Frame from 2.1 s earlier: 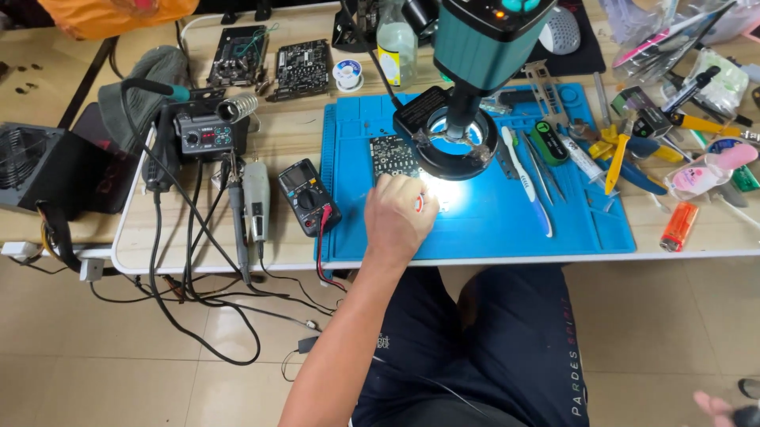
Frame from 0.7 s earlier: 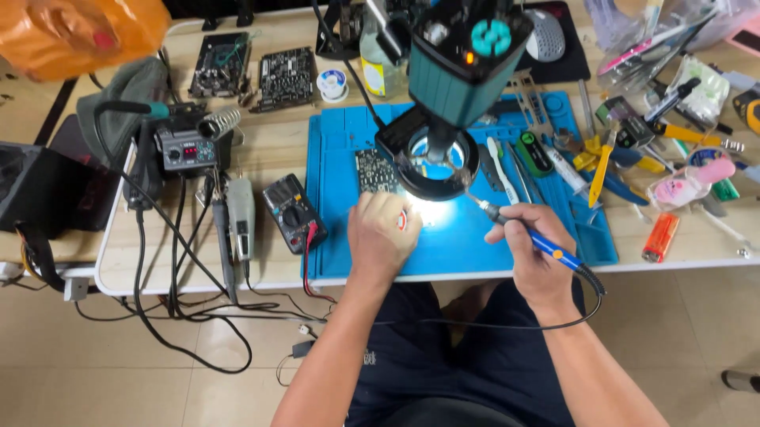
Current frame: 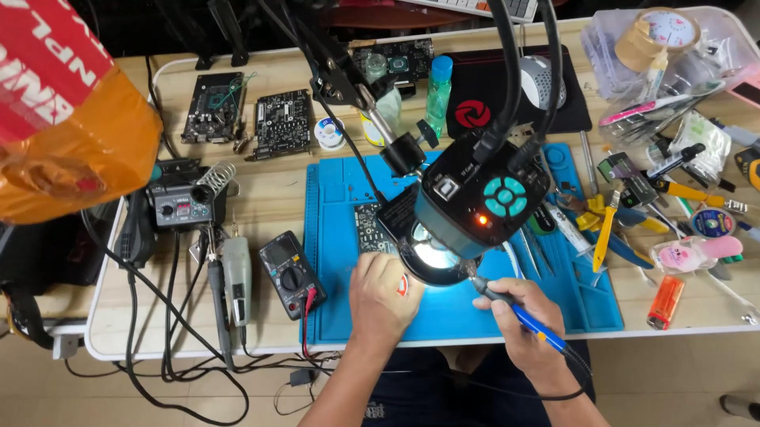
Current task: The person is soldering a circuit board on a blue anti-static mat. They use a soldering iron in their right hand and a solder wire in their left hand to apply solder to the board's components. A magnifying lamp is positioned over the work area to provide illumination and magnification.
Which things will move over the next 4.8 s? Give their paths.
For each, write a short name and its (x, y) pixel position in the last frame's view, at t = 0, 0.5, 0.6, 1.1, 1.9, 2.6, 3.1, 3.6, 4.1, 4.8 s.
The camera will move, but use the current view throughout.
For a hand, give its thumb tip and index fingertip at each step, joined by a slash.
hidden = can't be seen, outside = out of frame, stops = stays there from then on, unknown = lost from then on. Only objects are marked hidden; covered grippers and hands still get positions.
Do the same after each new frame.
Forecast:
right hand: (494, 301)/(490, 286) (487, 307)/(483, 296) (487, 309)/(483, 297) (489, 310)/(485, 296) (492, 303)/(484, 296) (478, 308)/(473, 297) stops

